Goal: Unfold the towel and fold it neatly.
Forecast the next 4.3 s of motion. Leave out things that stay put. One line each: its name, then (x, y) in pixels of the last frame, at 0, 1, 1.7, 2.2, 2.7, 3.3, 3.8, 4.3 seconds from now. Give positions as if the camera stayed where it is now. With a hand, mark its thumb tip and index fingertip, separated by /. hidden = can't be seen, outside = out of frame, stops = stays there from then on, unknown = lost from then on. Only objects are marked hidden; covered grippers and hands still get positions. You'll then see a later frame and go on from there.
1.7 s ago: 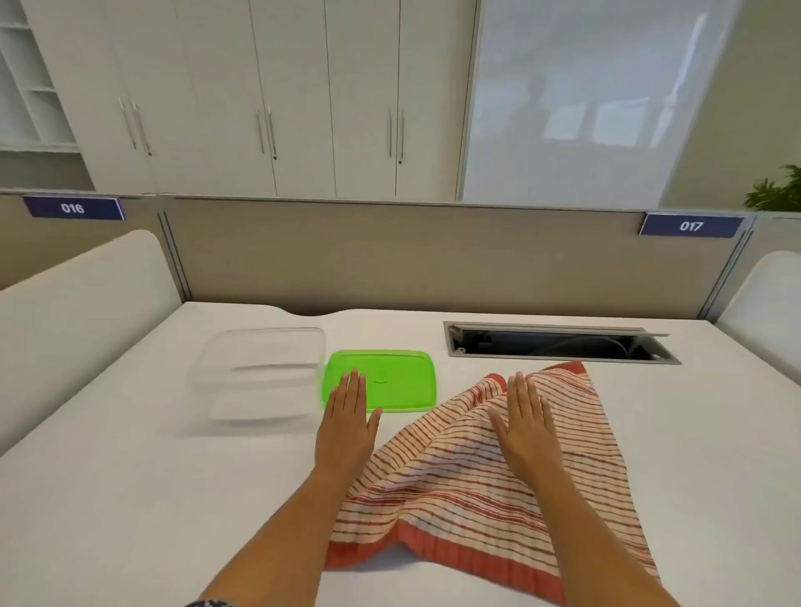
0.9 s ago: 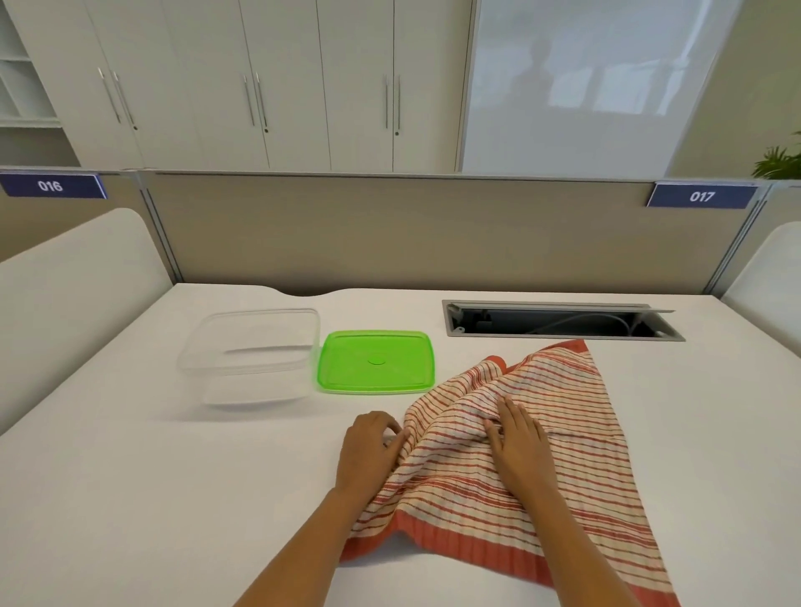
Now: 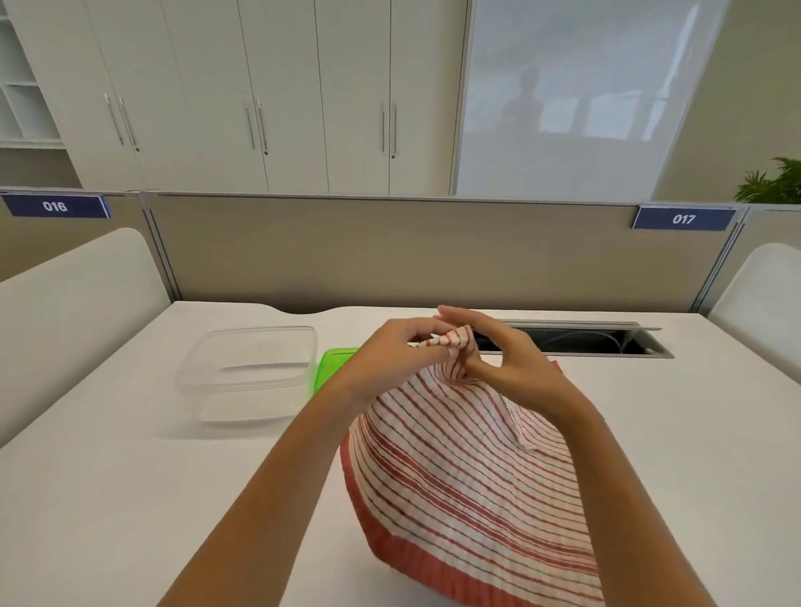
red and white striped towel: (469, 476) (386, 388) (413, 401) (401, 436) (405, 436) (398, 430) (388, 367) (415, 401)
left hand: (458, 346)/(471, 337) (229, 255)/(224, 254) (285, 273)/(278, 269) (391, 284)/(406, 277) (397, 285)/(418, 284) (408, 261)/(423, 262) (274, 189)/(309, 201) (428, 181)/(446, 168)
right hand: (448, 353)/(435, 308) (541, 308)/(560, 315) (545, 287)/(559, 283) (430, 292)/(404, 278) (415, 282)/(416, 276) (416, 276)/(421, 271) (489, 251)/(513, 240) (431, 191)/(444, 157)

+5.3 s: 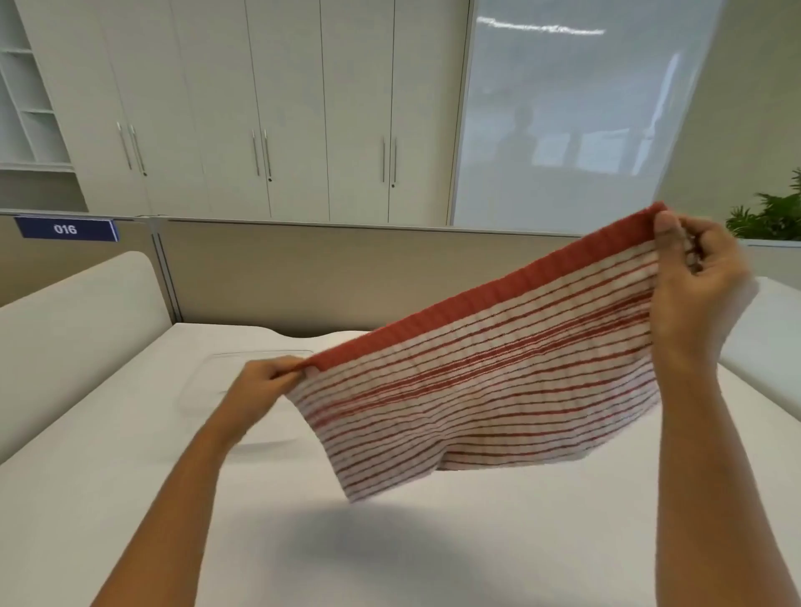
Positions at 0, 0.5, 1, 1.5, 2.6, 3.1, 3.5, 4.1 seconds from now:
red and white striped towel: (488, 375) (452, 446) (440, 526) (438, 524) (378, 519) stops
left hand: (309, 377)/(324, 371) (278, 381)/(289, 368) (308, 470)/(300, 471) (295, 466)/(300, 455) (304, 465)/(322, 476) (294, 457)/(317, 473) (311, 462)/(326, 471) (311, 469)/(313, 474)
right hand: (684, 204)/(666, 211) (652, 344)/(639, 355) (570, 473)/(577, 475) (578, 481)/(581, 484) (352, 451)/(352, 445) (312, 479)/(312, 463) (319, 491)/(302, 480) (434, 489)/(449, 473)

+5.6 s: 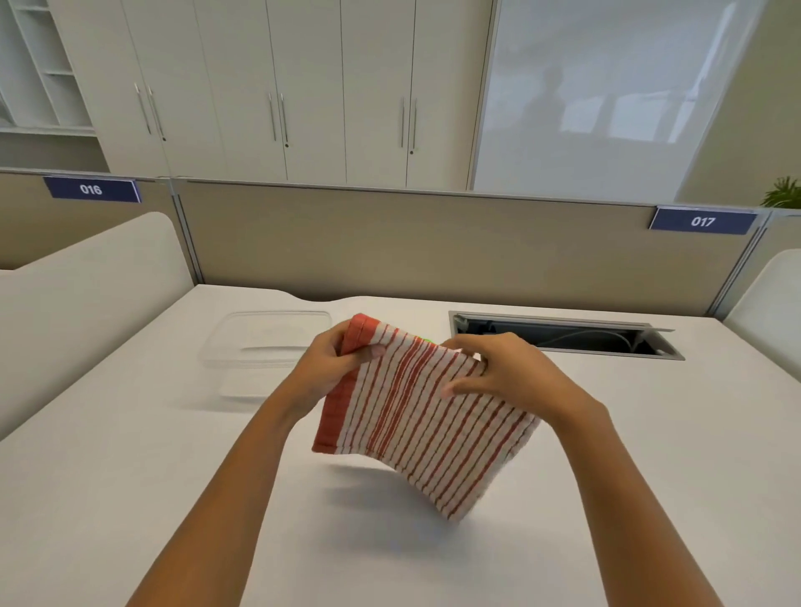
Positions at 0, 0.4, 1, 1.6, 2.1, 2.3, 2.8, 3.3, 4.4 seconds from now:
red and white striped towel: (419, 413) (415, 374) (422, 448) (419, 454) (423, 455) (422, 457) (424, 456) (433, 427) (437, 475)
left hand: (381, 347)/(384, 336) (357, 320)/(364, 307) (373, 385)/(368, 382) (358, 463)/(340, 449) (355, 460)/(354, 445) (355, 482)/(351, 464) (365, 436)/(361, 446) (385, 409)/(392, 408) (376, 490)/(393, 482)
right hand: (442, 381)/(436, 351) (517, 342)/(509, 333) (484, 398)/(485, 395) (475, 476)/(498, 468) (498, 465)/(498, 454) (495, 483)/(496, 461) (483, 438)/(500, 436) (487, 416)/(485, 405) (501, 481)/(485, 473)

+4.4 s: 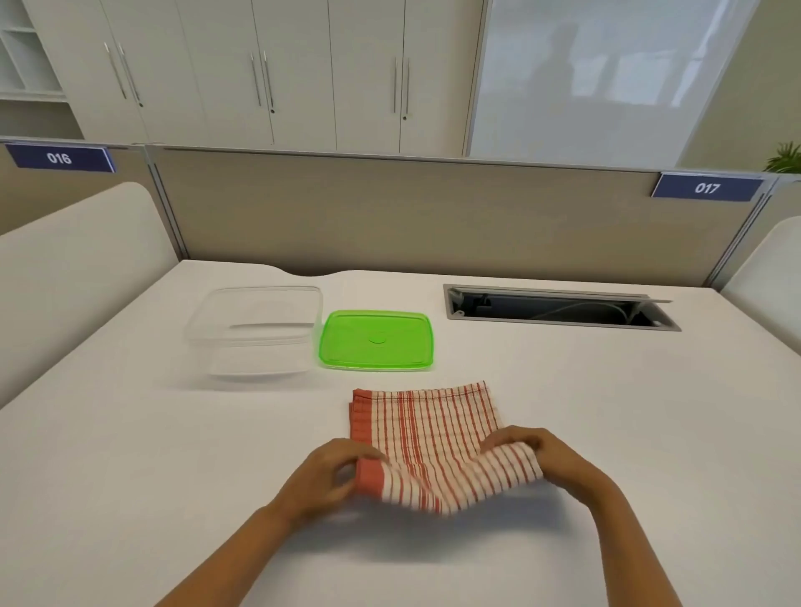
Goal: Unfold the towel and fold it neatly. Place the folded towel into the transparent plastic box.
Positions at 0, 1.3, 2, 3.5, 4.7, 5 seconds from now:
red and white striped towel: (432, 451) (419, 421) (421, 423) (343, 343) (262, 325) (263, 327)
left hand: (370, 467)/(387, 459) (385, 404)/(381, 377) (372, 390)/(368, 397) (288, 286)/(291, 288) (224, 304)/(226, 292) (240, 328)/(237, 332)
right hand: (496, 456)/(480, 448) (448, 405)/(457, 377) (466, 402)/(475, 401) (403, 362)/(403, 360) (305, 305)/(301, 303) (289, 320)/(280, 309)

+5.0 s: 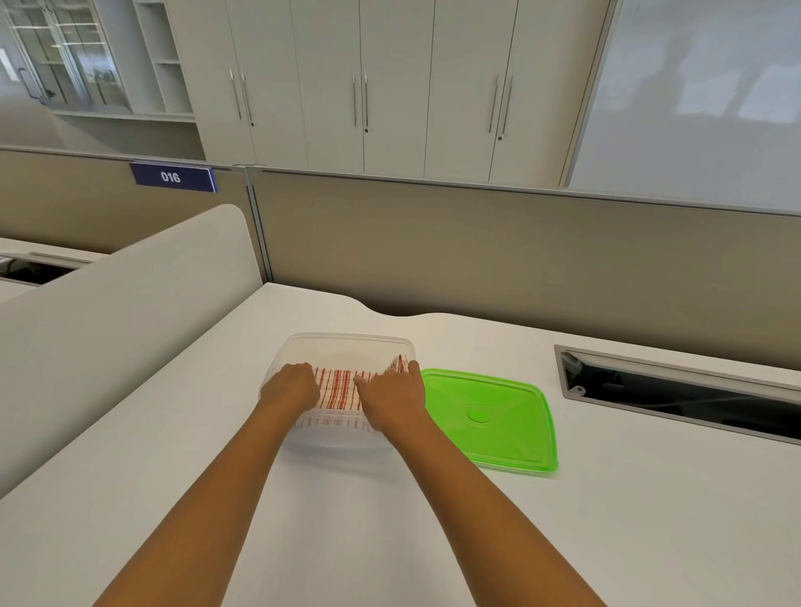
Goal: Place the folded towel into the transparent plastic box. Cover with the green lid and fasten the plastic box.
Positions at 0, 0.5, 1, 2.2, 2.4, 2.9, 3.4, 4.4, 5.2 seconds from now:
green plastic lid: (484, 419) (484, 419) (482, 421) (447, 422) (407, 381) (354, 376) (340, 376) stops
transparent plastic box: (340, 394) (344, 395) (337, 404) (288, 504) (288, 504) (288, 504) (331, 413) (336, 379) (337, 379)
left hand: (314, 381)/(310, 382) (308, 360)/(311, 373) (330, 380)/(329, 369) (385, 362)/(380, 372) (344, 336)/(344, 354) (283, 334)/(287, 335) (274, 345)/(276, 348) (287, 327)/(290, 333) (293, 328)/(286, 343)
right hand: (371, 384)/(362, 366) (421, 356)/(414, 348) (483, 467)/(480, 450) (502, 347)/(511, 305) (498, 383)/(520, 349) (426, 394)/(423, 379) (413, 383)/(422, 361) (413, 337)/(406, 349) (418, 343)/(414, 353)

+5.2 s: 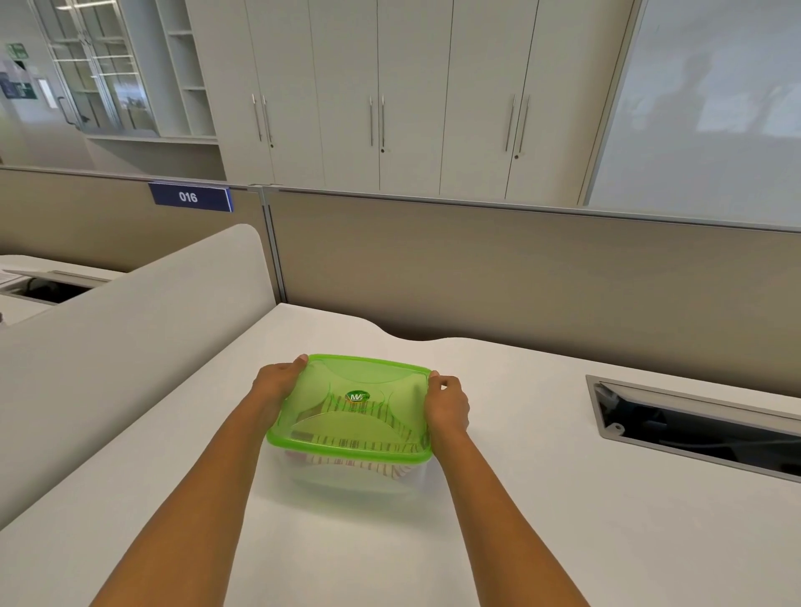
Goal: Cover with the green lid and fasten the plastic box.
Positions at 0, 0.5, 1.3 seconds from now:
transparent plastic box: (355, 439) (354, 441) (331, 494)
left hand: (306, 354)/(298, 370) (307, 356)/(301, 370) (286, 357)/(301, 379)
right hand: (439, 373)/(434, 384) (438, 371)/(434, 383) (444, 400)/(445, 389)

